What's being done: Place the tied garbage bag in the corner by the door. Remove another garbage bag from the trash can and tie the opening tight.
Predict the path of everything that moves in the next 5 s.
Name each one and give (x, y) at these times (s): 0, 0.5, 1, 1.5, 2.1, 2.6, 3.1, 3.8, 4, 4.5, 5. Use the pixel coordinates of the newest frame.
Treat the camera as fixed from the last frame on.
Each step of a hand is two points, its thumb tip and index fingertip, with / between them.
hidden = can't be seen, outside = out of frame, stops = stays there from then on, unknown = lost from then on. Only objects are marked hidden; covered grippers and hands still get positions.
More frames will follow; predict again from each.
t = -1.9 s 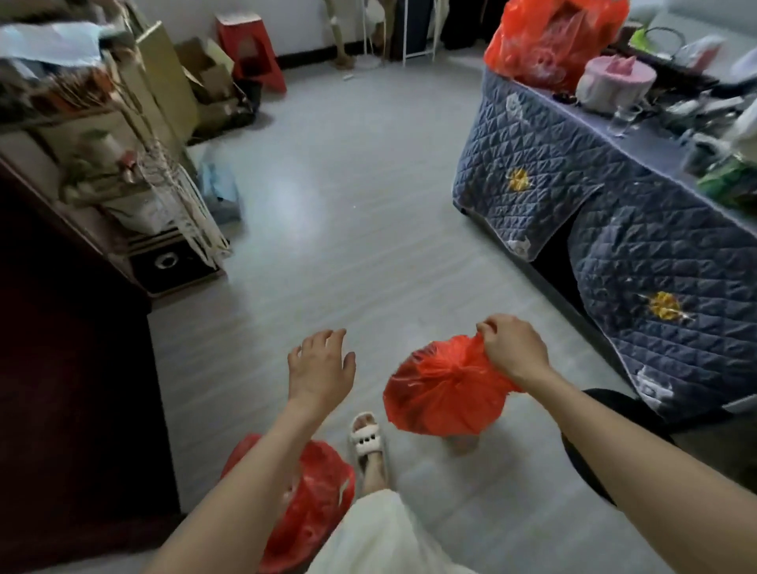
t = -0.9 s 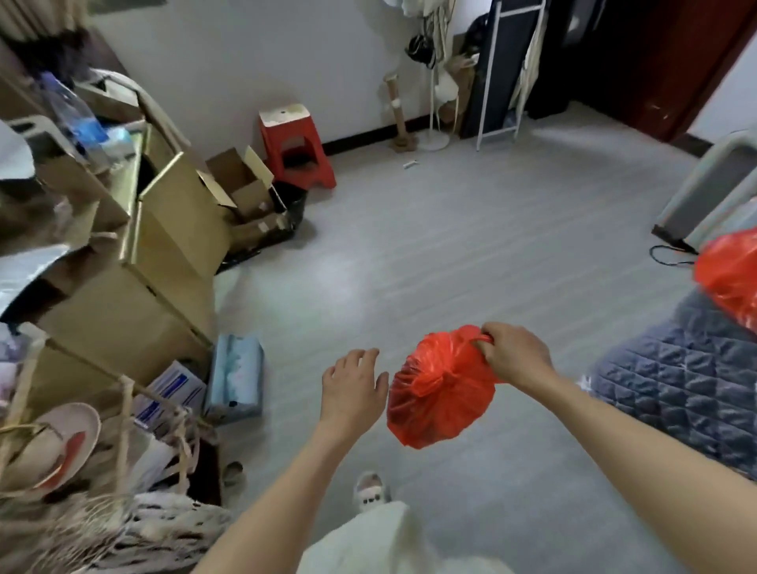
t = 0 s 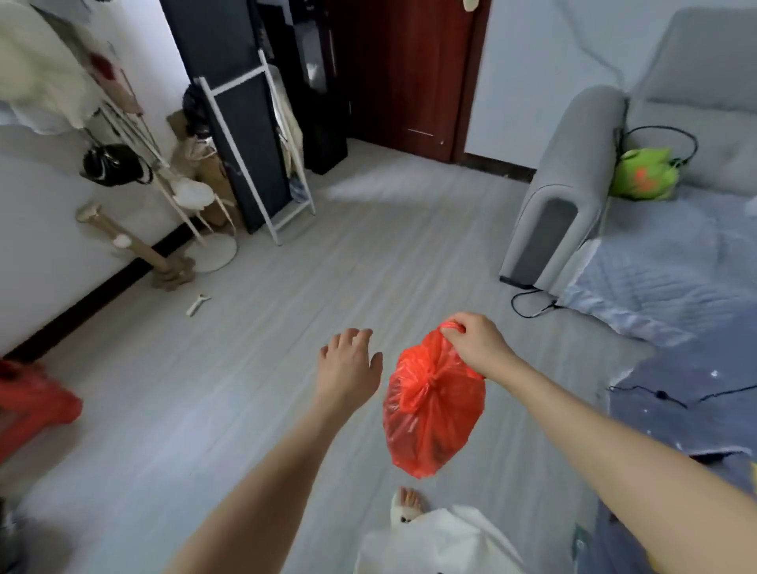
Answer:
small tied red garbage bag: (433, 405) (423, 235) (456, 160) (502, 125) (511, 161) (513, 186) (515, 186) (515, 186) (515, 186) hidden hidden
left hand: (377, 351)/(367, 328) (383, 164)/(378, 157) (439, 87)/(440, 83) (478, 48)/(482, 39) (512, 89)/(522, 73) (508, 112)/(523, 98) (518, 92)/(527, 87) (478, 122)/(486, 132) (455, 144)/(461, 156) (471, 265)/(477, 285) outside
right hand: (443, 325)/(441, 332) (443, 145)/(442, 153) (475, 79)/(473, 87) (521, 58)/(516, 63) (528, 117)/(527, 120) (525, 147)/(529, 150) (526, 113)/(523, 115) (450, 137)/(452, 138) (420, 159)/(425, 160) (402, 273)/(413, 277) outside

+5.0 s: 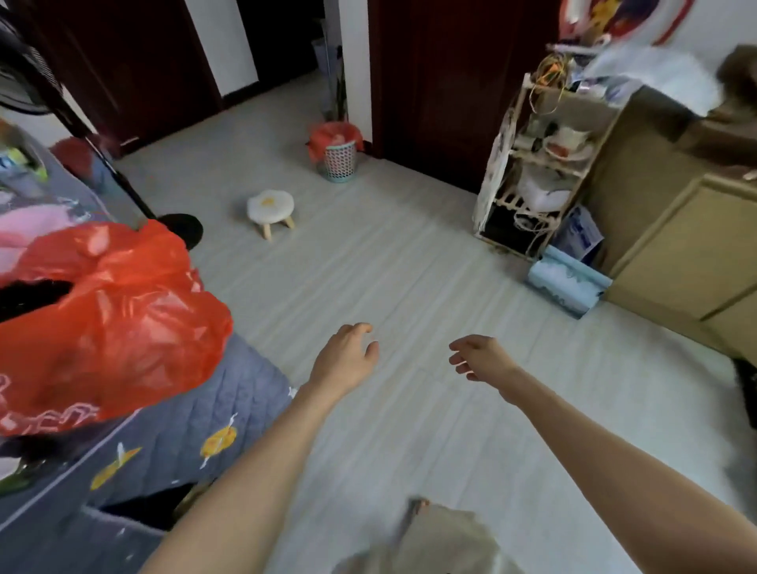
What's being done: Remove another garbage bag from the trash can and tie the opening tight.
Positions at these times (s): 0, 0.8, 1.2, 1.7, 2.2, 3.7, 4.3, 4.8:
red plastic garbage bag with loop handles: (335, 137) (335, 137) (335, 137) (335, 137) (335, 137) (335, 137) (335, 137) (317, 136)
left hand: (373, 344)/(367, 329) (276, 112)/(274, 114) (278, 69)/(278, 70) (292, 45)/(294, 48) (320, 82)/(322, 85) (330, 129)/(330, 127) (314, 135)/(310, 135) (306, 122)/(314, 119)
right hand: (460, 349)/(446, 349) (313, 111)/(307, 114) (312, 72)/(308, 72) (325, 54)/(321, 55) (341, 89)/(341, 93) (351, 133)/(354, 133) (349, 145)/(353, 149) (335, 129)/(335, 132)

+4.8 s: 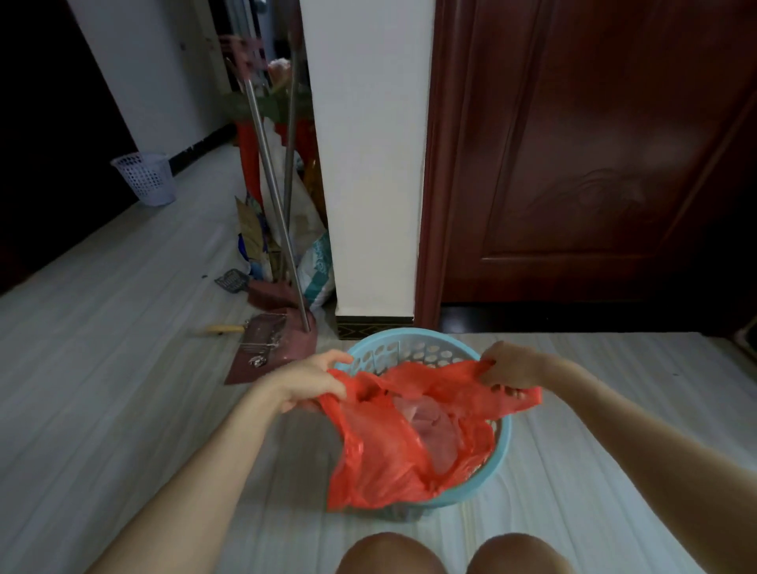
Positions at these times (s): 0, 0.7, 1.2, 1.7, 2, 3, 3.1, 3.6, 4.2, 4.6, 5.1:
red plastic garbage bag with loop handles: (414, 432) (415, 365) (467, 264) outside outside outside outside outside outside outside outside
left hand: (342, 396)/(358, 364) (376, 202)/(371, 188) (432, 67)/outside (739, 94)/outside outside outside outside outside outside outside outside
right hand: (484, 376)/(483, 385) (496, 200)/(470, 186) outside outside outside unknown

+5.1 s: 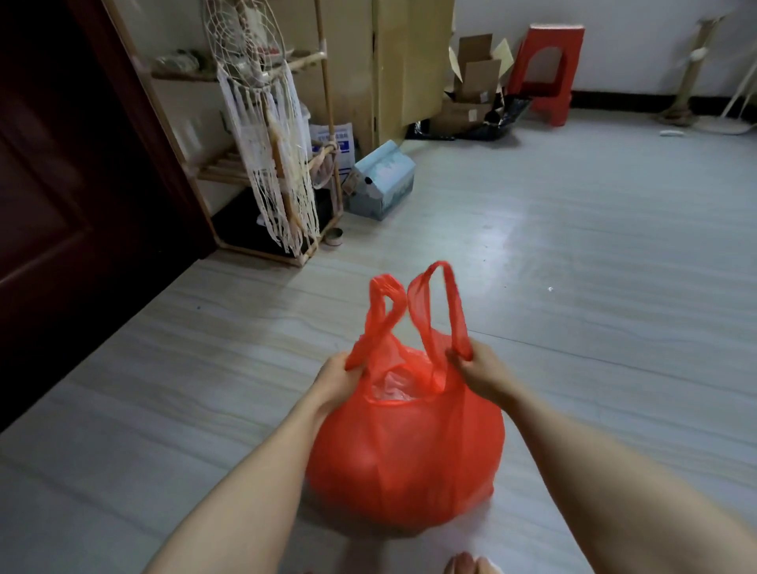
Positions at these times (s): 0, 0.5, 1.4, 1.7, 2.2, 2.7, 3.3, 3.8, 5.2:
red plastic garbage bag with loop handles: (406, 440) (408, 423) (404, 431) (398, 417) (401, 390) (392, 404) (406, 424) (389, 422) (382, 423)
left hand: (368, 356)/(373, 367) (368, 363)/(359, 355) (345, 367)/(354, 364) (336, 362)/(344, 359) (336, 337)/(361, 327) (356, 333)/(367, 343) (361, 348)/(373, 347) (348, 355)/(358, 357) (368, 369)/(373, 349)
right hand: (450, 348)/(444, 359) (442, 369)/(448, 345) (437, 387)/(444, 350) (462, 365)/(452, 362) (441, 341)/(438, 331) (444, 347)/(443, 334) (434, 345)/(428, 333) (422, 366)/(411, 358) (396, 361)/(391, 334)

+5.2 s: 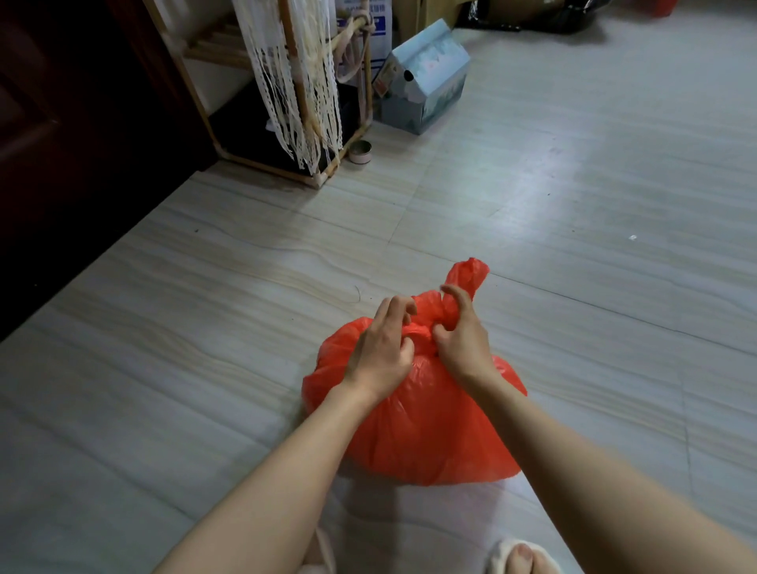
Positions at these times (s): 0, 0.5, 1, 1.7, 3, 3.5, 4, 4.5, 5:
red plastic garbage bag with loop handles: (416, 408) (416, 413) (416, 409) (422, 391) (422, 394) (416, 391) (411, 397) (424, 373) (395, 353)
left hand: (402, 337)/(411, 311) (401, 332)/(410, 303) (400, 297)/(424, 323) (283, 332)/(289, 357) (404, 338)/(405, 333) (444, 341)/(416, 304) (431, 331)/(423, 350) (403, 307)/(419, 313) (402, 330)/(402, 334)
right hand: (439, 327)/(434, 290) (434, 338)/(438, 338) (446, 344)/(459, 347) (492, 337)/(475, 324) (476, 347)/(468, 319) (489, 317)/(483, 310) (479, 279)/(473, 300) (502, 304)/(489, 284) (537, 336)/(515, 315)

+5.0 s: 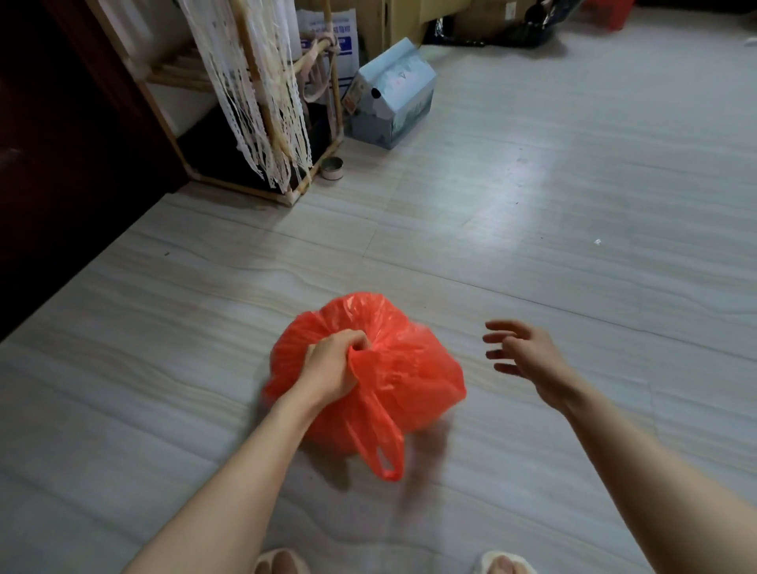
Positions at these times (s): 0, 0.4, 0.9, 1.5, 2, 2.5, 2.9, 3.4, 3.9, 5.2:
red plastic garbage bag with loop handles: (364, 373) (369, 405) (352, 394) (363, 385) (353, 383) (349, 384) (342, 383) (355, 385) stops
left hand: (370, 349)/(371, 353) (383, 384)/(388, 377) (353, 334)/(349, 314) (348, 346)/(364, 323) (350, 353)/(336, 332) (318, 341)/(305, 324) (325, 348)/(318, 321) (343, 361)/(343, 330) (344, 366)/(343, 335) (345, 359)/(325, 339)
right hand: (504, 347)/(482, 327) (416, 363)/(391, 353) (396, 362)/(379, 355) (381, 363)/(388, 376) (364, 397)/(358, 382) (372, 388)/(354, 383) (378, 386)/(354, 383) (377, 357)/(369, 345) (355, 358)/(349, 362) (360, 350)/(360, 340)

